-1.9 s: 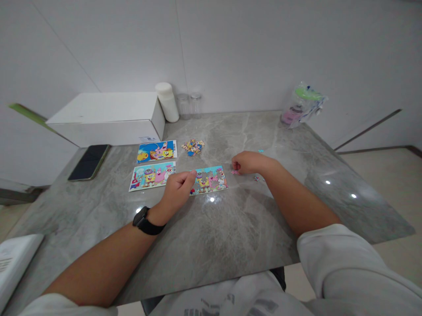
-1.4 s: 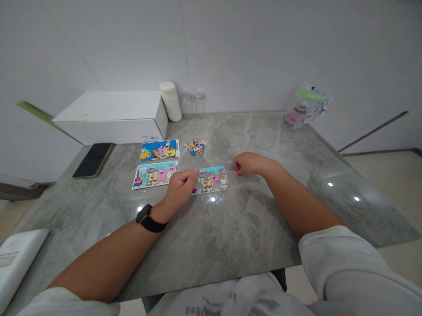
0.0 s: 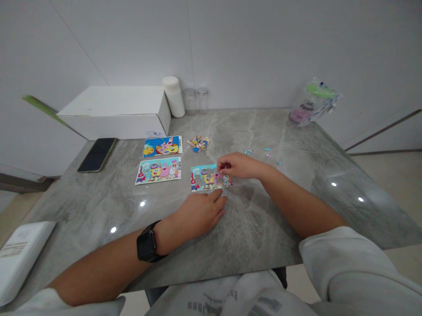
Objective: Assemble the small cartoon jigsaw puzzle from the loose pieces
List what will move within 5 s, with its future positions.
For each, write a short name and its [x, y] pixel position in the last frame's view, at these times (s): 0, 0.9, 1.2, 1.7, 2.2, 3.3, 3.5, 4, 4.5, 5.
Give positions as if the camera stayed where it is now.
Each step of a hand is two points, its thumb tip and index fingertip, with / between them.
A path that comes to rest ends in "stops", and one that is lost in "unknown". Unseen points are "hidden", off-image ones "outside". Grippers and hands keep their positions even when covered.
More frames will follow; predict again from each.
left hand: [222, 212]/[223, 204] [222, 210]/[221, 203] [223, 210]/[221, 204] [222, 208]/[221, 202] [222, 200]/[221, 185] [217, 188]/[215, 189] [215, 184]/[204, 196] [206, 176]/[192, 190] [202, 171]/[191, 186] [205, 173]/[191, 187]
right hand: [223, 173]/[219, 175] [219, 179]/[216, 179] [219, 180]/[216, 179] [222, 170]/[217, 170] [221, 173]/[217, 171] [266, 132]/[263, 132] [280, 142]/[277, 143] [263, 158]/[259, 155] [257, 166]/[255, 165] [257, 169]/[254, 168]

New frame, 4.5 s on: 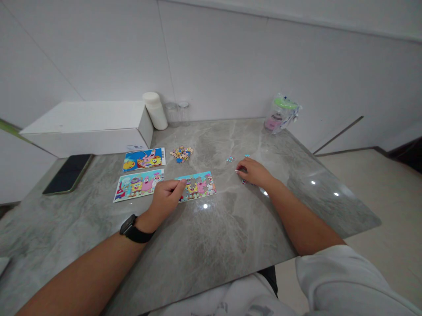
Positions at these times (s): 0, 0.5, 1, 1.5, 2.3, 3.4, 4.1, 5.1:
whitish puzzle piece: [236, 171] [236, 173] [238, 176] [238, 176] [201, 171] [188, 176] [196, 180] [201, 176]
left hand: [184, 181]/[173, 197] [186, 183]/[173, 199] [188, 184]/[174, 199] [190, 185]/[176, 199] [187, 182]/[187, 187] [188, 179]/[187, 185] [192, 184]/[192, 188] [200, 195]/[202, 196]
right hand: [238, 172]/[237, 171] [238, 175]/[236, 174] [241, 177]/[238, 175] [240, 178]/[238, 176] [202, 173]/[203, 171] [189, 181]/[192, 180] [200, 183]/[201, 184] [204, 176]/[204, 175]

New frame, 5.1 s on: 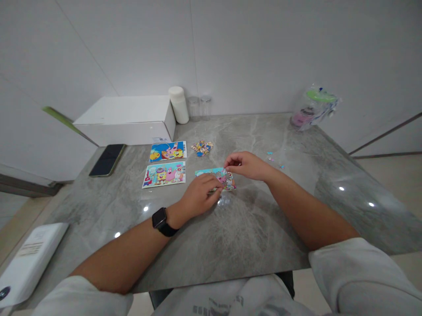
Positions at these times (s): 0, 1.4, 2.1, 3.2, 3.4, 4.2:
whitish puzzle piece: [224, 170] [227, 177] [227, 178] hidden hidden hidden
left hand: [221, 189]/[223, 191] [229, 213]/[233, 195] [229, 213]/[233, 195] [229, 212]/[233, 195] [228, 210]/[233, 195] [224, 197]/[226, 199]
right hand: [226, 171]/[226, 170] [229, 175]/[227, 176] [228, 177]/[227, 176] [232, 171]/[232, 171] [242, 157]/[243, 158] [281, 152]/[279, 152]

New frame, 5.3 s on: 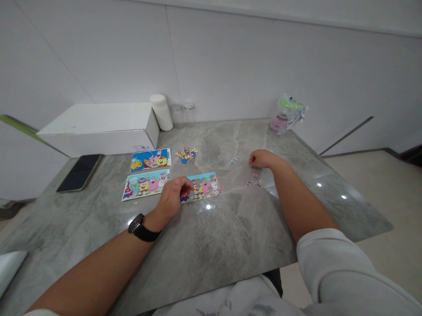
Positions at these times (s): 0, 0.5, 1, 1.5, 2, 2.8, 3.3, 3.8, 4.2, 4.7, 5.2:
pink and blue puzzle piece: [251, 165] [220, 145] [188, 164] [187, 169] [192, 171] [203, 175] [198, 175] [192, 178] [194, 179] [204, 175] [204, 178]
left hand: [180, 178]/[192, 192] [188, 181]/[194, 190] [190, 176]/[190, 176] [190, 174]/[189, 180] [194, 180]/[195, 181] [203, 197]/[205, 194] [201, 190]/[199, 187] [191, 177]/[191, 181] [196, 181]/[195, 185] [204, 197]/[207, 194] [204, 199]/[208, 193]
right hand: [252, 166]/[250, 166] [221, 149]/[218, 147] [189, 166]/[189, 163] [189, 171]/[188, 168] [194, 172]/[197, 171] [206, 177]/[205, 177] [200, 175]/[199, 174] [195, 181]/[197, 178] [195, 181]/[195, 179] [206, 176]/[205, 176] [206, 179]/[205, 179]

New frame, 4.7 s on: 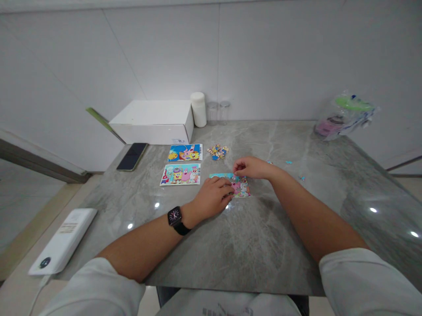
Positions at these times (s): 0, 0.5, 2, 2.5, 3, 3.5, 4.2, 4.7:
left hand: [233, 197]/[236, 194] [233, 199]/[236, 193] [233, 200]/[236, 188] [214, 202]/[219, 178] [216, 197]/[218, 178] [216, 198]/[220, 178] [221, 179]/[220, 180] [222, 180]/[220, 181]
right hand: [237, 176]/[235, 175] [236, 178]/[234, 179] [241, 170]/[239, 171] [249, 196]/[241, 176] [248, 195]/[240, 175] [248, 194]/[238, 174] [301, 136]/[299, 135] [309, 180]/[305, 178]

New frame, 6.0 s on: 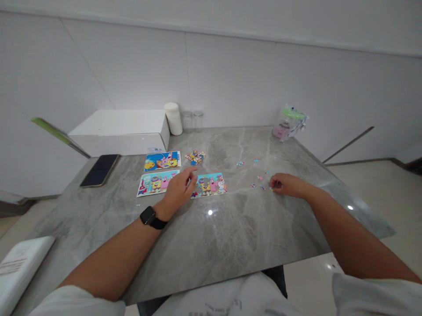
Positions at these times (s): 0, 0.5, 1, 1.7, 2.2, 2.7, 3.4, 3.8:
yellow multicolored puzzle piece: [270, 186] [272, 184] [216, 170] [202, 175] [200, 175] [200, 177] [203, 184] [204, 185]
left hand: [195, 177]/[197, 170] [194, 178]/[197, 170] [196, 177]/[198, 178] [200, 177]/[200, 178] [197, 175]/[197, 180] [199, 177]/[198, 182] [201, 189]/[203, 183] [202, 191]/[204, 185]
right hand: [276, 191]/[272, 189] [274, 189]/[273, 187] [217, 171]/[218, 169] [203, 175]/[205, 173] [207, 176]/[204, 173] [206, 181]/[203, 177] [209, 186]/[206, 183] [209, 186]/[206, 183]

